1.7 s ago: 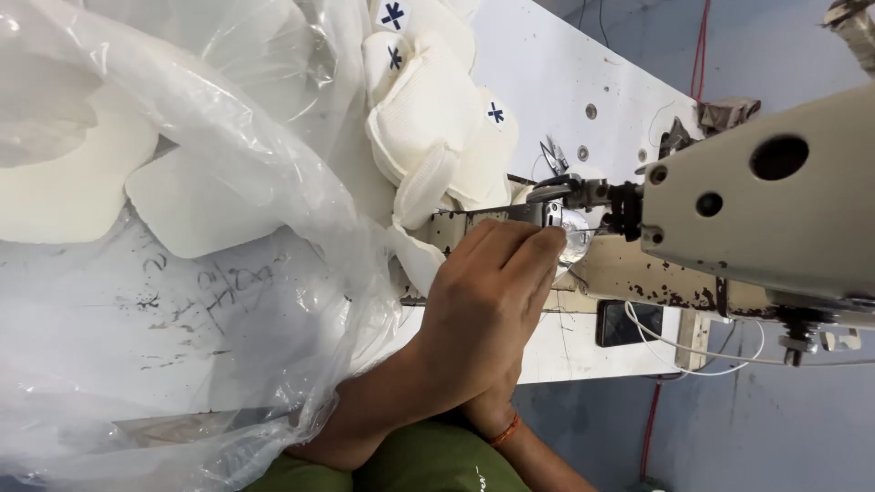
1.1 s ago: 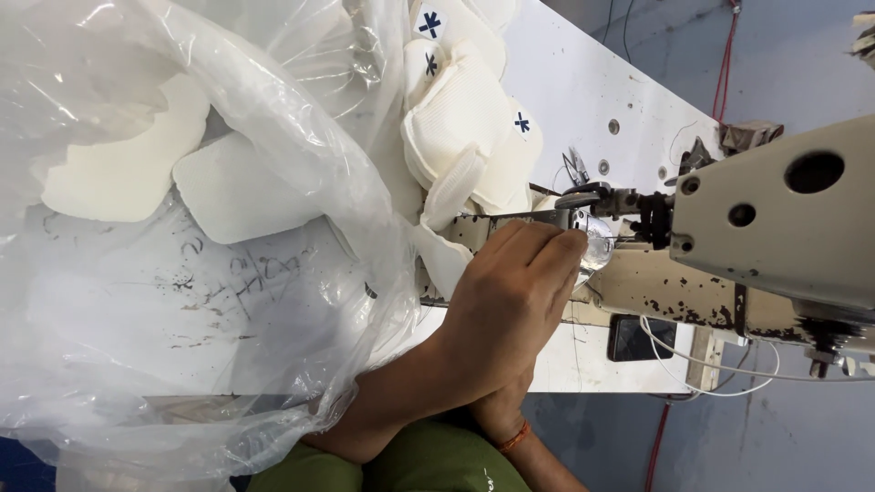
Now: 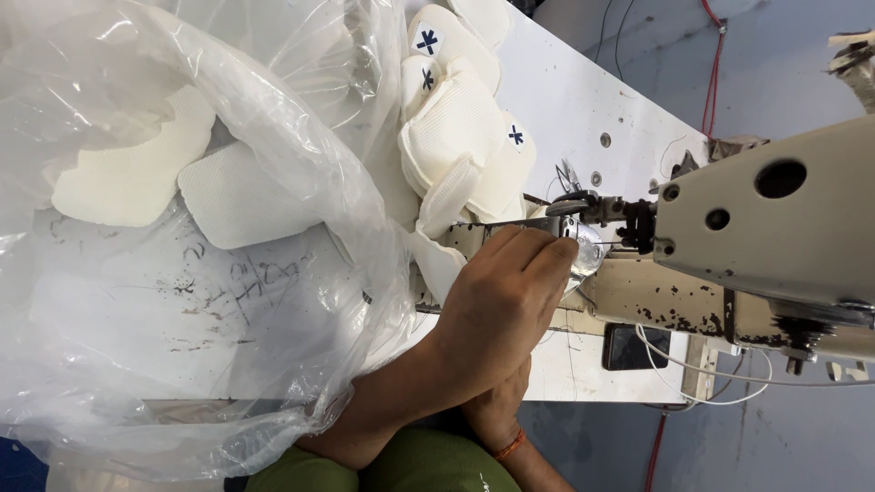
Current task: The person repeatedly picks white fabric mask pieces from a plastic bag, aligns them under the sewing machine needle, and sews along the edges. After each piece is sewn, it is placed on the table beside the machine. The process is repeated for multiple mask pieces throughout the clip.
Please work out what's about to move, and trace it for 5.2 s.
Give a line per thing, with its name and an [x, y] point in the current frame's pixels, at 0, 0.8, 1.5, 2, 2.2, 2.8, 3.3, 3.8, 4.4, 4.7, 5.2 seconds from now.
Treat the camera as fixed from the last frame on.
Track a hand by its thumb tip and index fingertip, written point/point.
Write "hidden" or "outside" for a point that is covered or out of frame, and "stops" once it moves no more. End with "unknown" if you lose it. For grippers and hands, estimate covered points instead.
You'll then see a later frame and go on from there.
white fabric mask piece with blue asterisk: [437, 267] [437, 267] [437, 267] [437, 267] [437, 267] [437, 267] [437, 267] [437, 267] [437, 267] [437, 267] [514, 290]
left hand: [562, 277]/[571, 247] [564, 272]/[568, 251] [568, 245]/[577, 221] [589, 219]/[599, 200] [593, 221]/[602, 198] [588, 211]/[600, 190] [592, 220]/[603, 167] [571, 213]/[589, 203] [581, 215]/[612, 177] [576, 173]/[569, 114] [499, 389]/[498, 372]
right hand: [462, 361]/[487, 333] [459, 361]/[481, 338] [499, 333]/[514, 323] [638, 200]/[652, 178] [601, 209]/[603, 194] [589, 200]/[602, 183] [646, 192]/[656, 170] [731, 281]/[728, 297] [549, 282]/[544, 292] [573, 286]/[577, 288] [503, 236]/[513, 240]

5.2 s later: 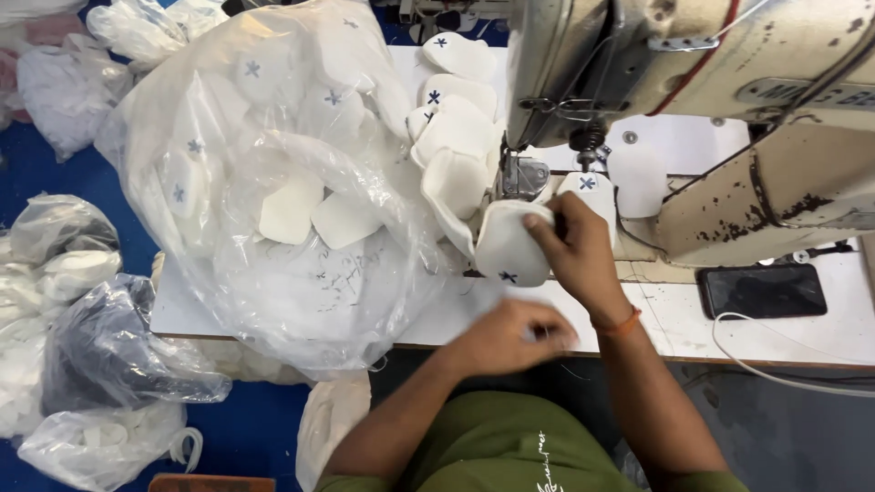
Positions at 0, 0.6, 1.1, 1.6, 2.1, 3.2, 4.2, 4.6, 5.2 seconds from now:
white fabric mask piece with blue asterisk: [513, 243] [464, 199] [454, 195] [456, 193] [449, 193] [459, 171] [453, 173] [468, 209] [470, 219]
left hand: [567, 345]/[570, 335] [486, 211]/[473, 194] [475, 206]/[470, 197] [476, 205]/[473, 198] [490, 207]/[481, 198] [487, 187]/[486, 190] [428, 189]/[423, 196] [478, 250]/[476, 254] [474, 267]/[476, 275]
right hand: [524, 221]/[541, 224] [512, 226]/[521, 241] [568, 255]/[582, 242] [563, 210]/[571, 201] [565, 183]/[576, 178] [564, 250]/[572, 248] [510, 312]/[516, 303] [527, 259]/[530, 250] [488, 239]/[492, 235]

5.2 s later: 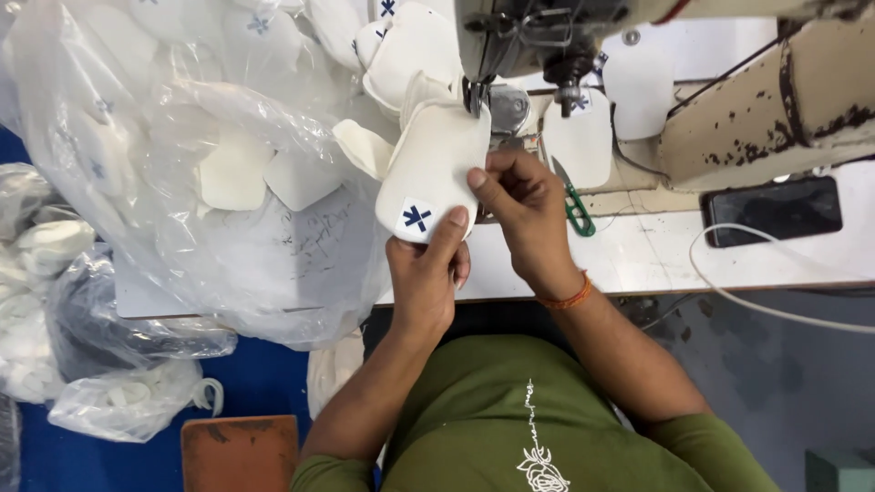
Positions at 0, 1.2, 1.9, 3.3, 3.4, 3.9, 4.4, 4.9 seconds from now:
white fabric mask piece with blue asterisk: [435, 167] [423, 119] [436, 117] [436, 117] [436, 117] [436, 117] hidden hidden
white fabric mask piece with blue asterisk: [304, 175] [304, 175] [304, 175] [488, 269] [479, 241] [466, 170] [455, 161] [447, 162]
left hand: [459, 215]/[463, 222] [471, 167]/[475, 181] [418, 151]/[411, 132] [494, 230]/[491, 213] [486, 198]/[484, 183] [465, 105]/[459, 79] [475, 159]/[457, 134] [465, 168]/[452, 141]

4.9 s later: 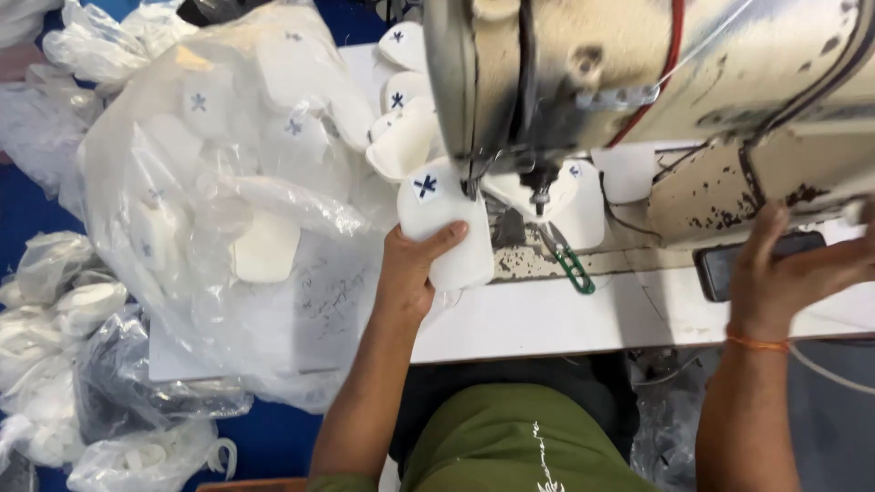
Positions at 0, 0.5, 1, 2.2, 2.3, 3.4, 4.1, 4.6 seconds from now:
white fabric mask piece with blue asterisk: [446, 224] [443, 207] [444, 215] [422, 215] [423, 212] [433, 232] [424, 211] [428, 193]
left hand: [462, 229]/[450, 206] [460, 229]/[461, 225] [466, 244]/[467, 237] [465, 213]/[468, 221] [466, 211]/[469, 219] [458, 272]/[467, 285] [461, 248]/[470, 256] [468, 225]/[476, 233]
right hand: [778, 217]/[857, 210] [483, 247]/[490, 234] [491, 261]/[489, 248] [483, 222]/[490, 237] [484, 221]/[490, 240] [484, 250]/[485, 256] [481, 232]/[486, 242] [803, 213]/[839, 217]

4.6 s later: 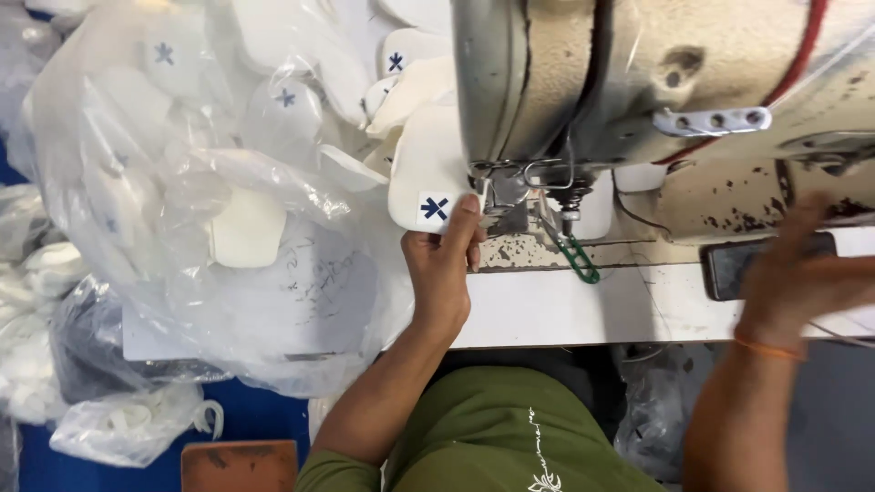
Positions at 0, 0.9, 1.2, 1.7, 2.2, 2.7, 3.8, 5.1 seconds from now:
white fabric mask piece with blue asterisk: [433, 171] [444, 150] [444, 150] [444, 150] [444, 150] [444, 150] hidden hidden
white fabric mask piece with blue asterisk: [247, 225] [254, 217] [387, 268] [511, 359] [503, 305] [454, 198] [440, 178] [435, 155]
left hand: [471, 206]/[479, 214] [272, 223]/[231, 213] [405, 291]/[393, 284] [535, 335]/[511, 288] [517, 295]/[511, 267] [470, 159]/[469, 142] [468, 210]/[463, 191] [469, 187]/[468, 174]
right hand: [824, 206]/[861, 212] [504, 297]/[511, 292] [499, 288]/[490, 269] [542, 323]/[544, 299] [527, 286]/[526, 275] [476, 199]/[504, 208] [843, 201]/[845, 198] [489, 201]/[492, 214]

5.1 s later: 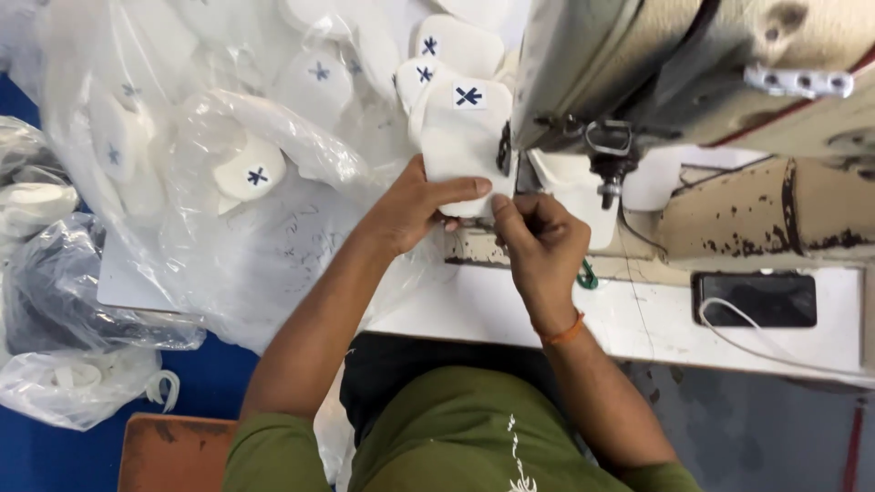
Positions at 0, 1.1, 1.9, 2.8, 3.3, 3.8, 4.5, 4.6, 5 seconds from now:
white fabric mask piece with blue asterisk: [468, 148] [437, 175] [437, 147] [440, 175] [450, 211] [449, 195] [453, 160] [457, 133] [511, 118]
left hand: [486, 184]/[485, 171] [488, 190]/[486, 187] [436, 161]/[424, 155] [429, 220]/[423, 200] [472, 278]/[464, 258] [472, 261]/[466, 243] [478, 201]/[472, 170] [460, 158]/[458, 121] [313, 173]/[301, 139]
right hand: [503, 200]/[502, 214] [500, 215]/[501, 225] [513, 212]/[517, 232] [496, 258]/[502, 269] [490, 228]/[492, 249] [494, 225]/[497, 237] [792, 233]/[869, 273] [821, 218]/[811, 217] [703, 119]/[674, 82]

